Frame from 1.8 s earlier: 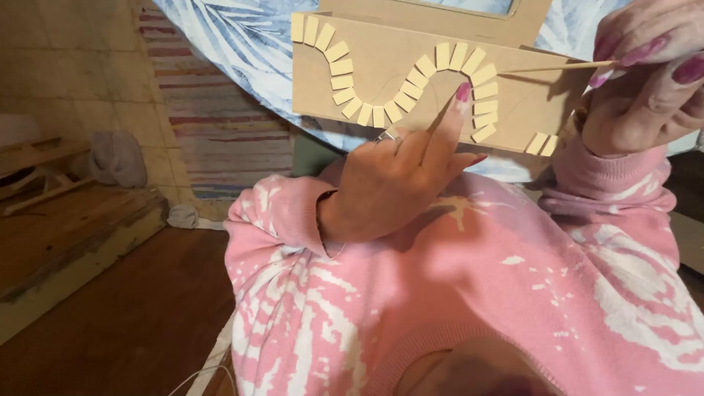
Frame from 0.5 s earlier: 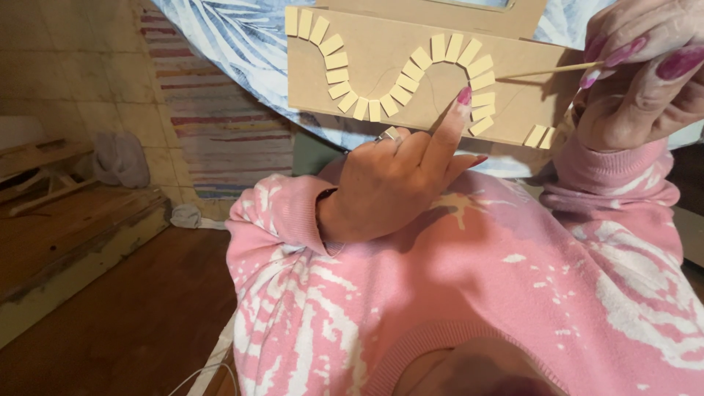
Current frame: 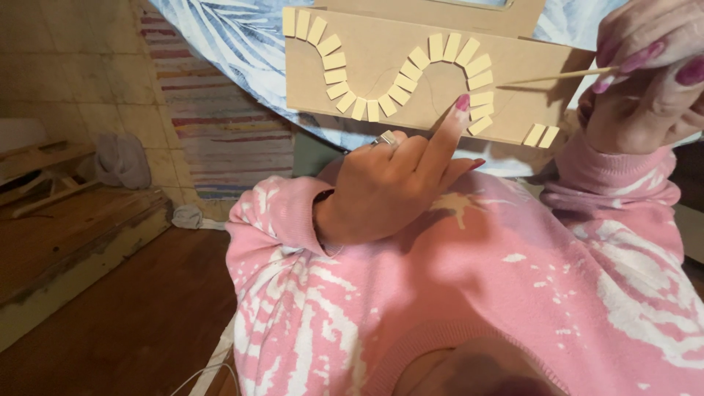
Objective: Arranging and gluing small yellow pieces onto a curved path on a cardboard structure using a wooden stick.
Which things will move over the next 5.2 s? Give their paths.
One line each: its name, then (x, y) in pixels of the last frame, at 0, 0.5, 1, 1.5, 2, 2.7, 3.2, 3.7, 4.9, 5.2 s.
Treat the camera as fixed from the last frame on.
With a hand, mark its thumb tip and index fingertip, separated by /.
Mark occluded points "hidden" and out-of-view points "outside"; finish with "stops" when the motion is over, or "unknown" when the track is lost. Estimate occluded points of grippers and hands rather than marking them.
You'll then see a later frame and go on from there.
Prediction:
thin wooden stick: (559, 76) (551, 83) (550, 79) (549, 78) (552, 91) (545, 88) (543, 88) (545, 104) stops
left hand: (474, 161)/(458, 102) (473, 160)/(458, 107) (473, 159)/(456, 107) (473, 159)/(456, 106) (464, 161)/(452, 118) (466, 161)/(462, 113) (465, 164)/(460, 115) (459, 165)/(457, 131) (464, 166)/(468, 129) (467, 168)/(469, 129)
right hand: (694, 69)/(627, 64) (670, 66)/(612, 65) (667, 66)/(622, 57) (665, 67)/(618, 55) (664, 81)/(620, 65) (644, 74)/(606, 63) (647, 80)/(607, 68) (647, 91)/(607, 83) (611, 99)/(639, 88) (636, 98)/(602, 84)

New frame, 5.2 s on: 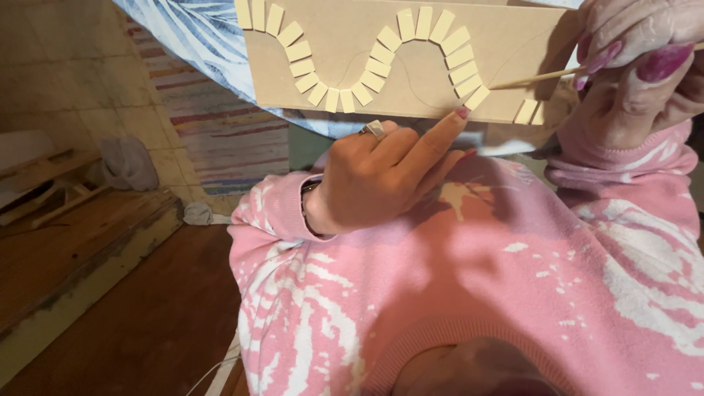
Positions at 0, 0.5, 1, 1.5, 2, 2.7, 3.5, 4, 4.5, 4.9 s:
thin wooden stick: (548, 76) (642, 67) (605, 77) (565, 87) (520, 99) stops
small yellow tile: hidden hidden (491, 174) (486, 143) (529, 100) (514, 69) (506, 69) (481, 68) stops
small yellow tile: hidden hidden hidden (453, 144) (446, 162) (445, 168) (442, 169) (441, 161) (458, 143) (507, 123)
small yellow tile: hidden hidden (463, 166) (439, 143) (432, 163) hidden hidden (427, 158) (442, 141) (429, 149)
small yellow tile: (476, 98) (485, 69) stops
bunch of small pale yellow tiles: hidden hidden (451, 172) (436, 154) (430, 172) (432, 176) (429, 177) (425, 168) (437, 148) (427, 158)
left hand: (461, 152)/(460, 110) (465, 229)/(467, 201) (468, 137)/(503, 163) (406, 97)/(483, 109) (435, 148)/(478, 131) (435, 159)/(480, 151) (434, 160)/(478, 152) (428, 130)/(479, 135) (411, 99)/(486, 99) (408, 110)/(474, 120)
right hand: (655, 56)/(614, 43) (673, 34)/(641, 34) (597, 48)/(607, 55) (492, 141)/(525, 125) (525, 110)/(550, 83) (519, 96)/(536, 68) (521, 102)/(535, 76) (527, 143)/(553, 100) (464, 156)/(488, 124) (521, 147)/(534, 126)

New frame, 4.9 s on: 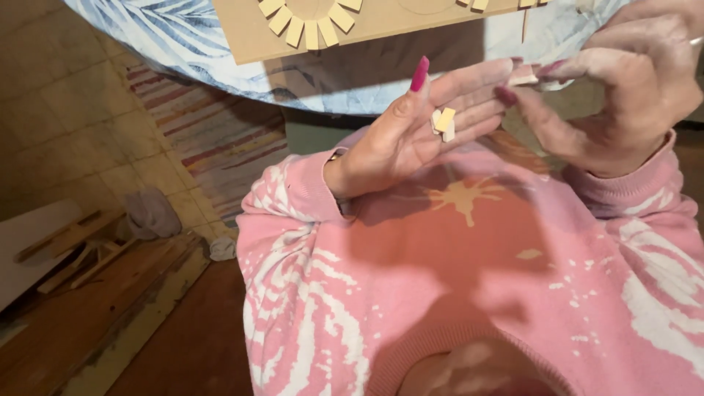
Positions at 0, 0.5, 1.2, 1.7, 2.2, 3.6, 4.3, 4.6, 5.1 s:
small yellow tile: (524, 77) (510, 90) (537, 37) (520, 25) (516, 30) stops
small yellow tile: (444, 119) (439, 112) (435, 126) (442, 134) stops
small yellow tile: (527, 3) (527, 3) (527, 3) (527, 3) (527, 3) (539, 28) (529, 39) (532, 36) (535, 32)
bunch of small pale yellow tiles: (443, 129) (441, 122) (437, 137) (442, 145) stops
left hand: (416, 80)/(487, 81) (417, 70)/(490, 67) (434, 93)/(485, 87) (445, 119)/(492, 103) (444, 120)/(490, 107) (445, 126)/(492, 108) stops
right hand: (542, 100)/(554, 74) (526, 112)/(536, 80) (556, 63)/(560, 33) (551, 58)/(563, 21) (535, 64)/(556, 27) (532, 61)/(561, 22) (524, 67)/(549, 21) (545, 61)/(564, 28) (538, 64)/(560, 28)

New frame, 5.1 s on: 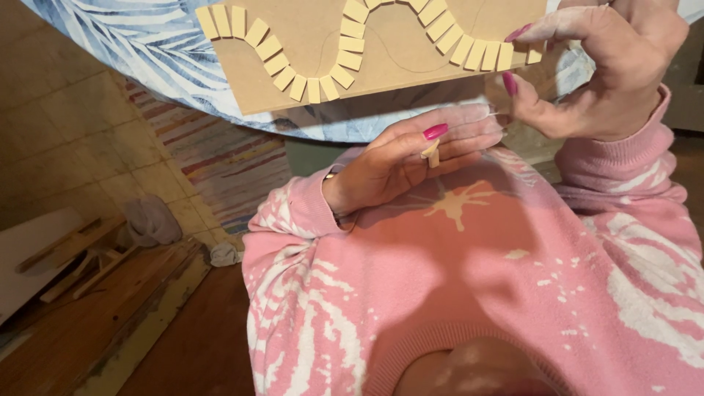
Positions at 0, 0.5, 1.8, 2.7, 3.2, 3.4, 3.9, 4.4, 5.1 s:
small yellow tile: (475, 55) (475, 55) (475, 55) (475, 55) (475, 55) (475, 55) (480, 36) (481, 32) (487, 30)
small yellow tile: (535, 55) (535, 55) (518, 45) (512, 49) (510, 43) stops
left hand: (433, 136)/(476, 117) (432, 137)/(475, 117) (435, 132)/(478, 115) (434, 139)/(479, 116) (440, 131)/(484, 108) (437, 123)/(476, 113) (430, 130)/(469, 113) (430, 151)/(461, 118) (433, 127)/(474, 114)
right hand: (518, 76)/(537, 42) (519, 74)/(537, 40) (524, 60)/(547, 22) (530, 67)/(548, 37) (525, 111)/(555, 61) (491, 99)/(526, 50) (510, 64)/(531, 36) (507, 63)/(530, 35) (510, 57)/(535, 33)

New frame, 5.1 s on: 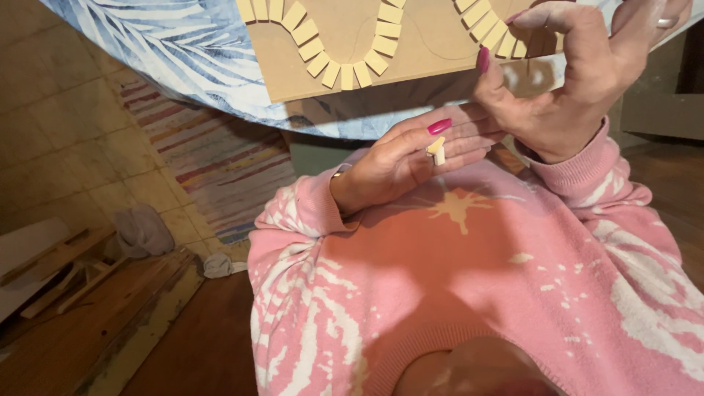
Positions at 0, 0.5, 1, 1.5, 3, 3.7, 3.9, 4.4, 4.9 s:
small yellow tile: (506, 45) (506, 45) (501, 43) (499, 42) (490, 50) stops
small yellow tile: (519, 49) (519, 49) (519, 49) (519, 49) (509, 47) (501, 53) stops
left hand: (434, 132)/(474, 119) (430, 133)/(468, 117) (434, 129)/(477, 113) (435, 130)/(474, 114) (433, 133)/(473, 115) (431, 158)/(475, 115) (433, 158)/(474, 116) (431, 157)/(477, 119) (428, 161)/(477, 120)
right hand: (510, 64)/(534, 41) (510, 63)/(541, 39) (519, 67)/(541, 42) (520, 67)/(543, 44) (529, 75)/(549, 43) (536, 81)/(558, 49) (529, 83)/(553, 46) (533, 81)/(563, 41) (538, 80)/(557, 46)

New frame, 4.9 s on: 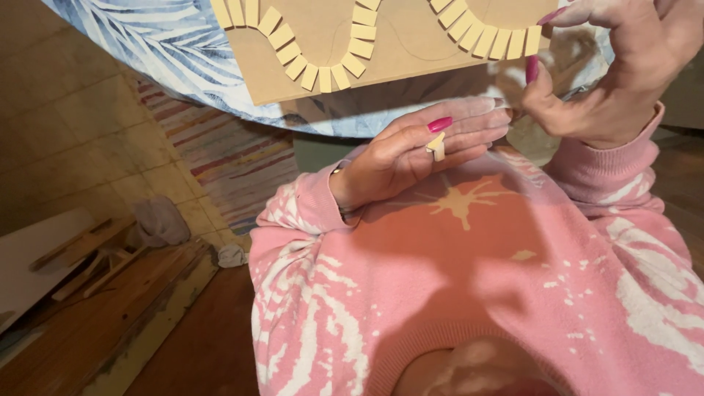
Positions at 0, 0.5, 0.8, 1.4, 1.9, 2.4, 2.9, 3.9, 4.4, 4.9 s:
small yellow tile: (436, 141) (441, 138) (465, 113) (471, 97) (511, 88) (512, 85) (552, 31) (544, 23) (541, 31) (535, 37)
bunch of small pale yellow tiles: (437, 152) (442, 148) (463, 123) (468, 107) (468, 113) (455, 118) (458, 141) (475, 135) (480, 136) (480, 138)
left hand: (429, 155)/(482, 112) (432, 154)/(486, 104) (436, 74)/(504, 68) (415, 54)/(506, 31) (424, 58)/(517, 45) (414, 71)/(498, 58) (463, 115)/(510, 96) (484, 124)/(533, 100) (491, 121)/(541, 101) (493, 116)/(541, 95)
right hand: (548, 70)/(568, 34) (543, 78)/(580, 36) (523, 120)/(547, 77) (477, 127)/(500, 75) (513, 105)/(537, 71) (525, 102)/(548, 64) (570, 38)/(584, 8) (540, 34)/outside (555, 28)/outside (546, 37)/(568, 0)

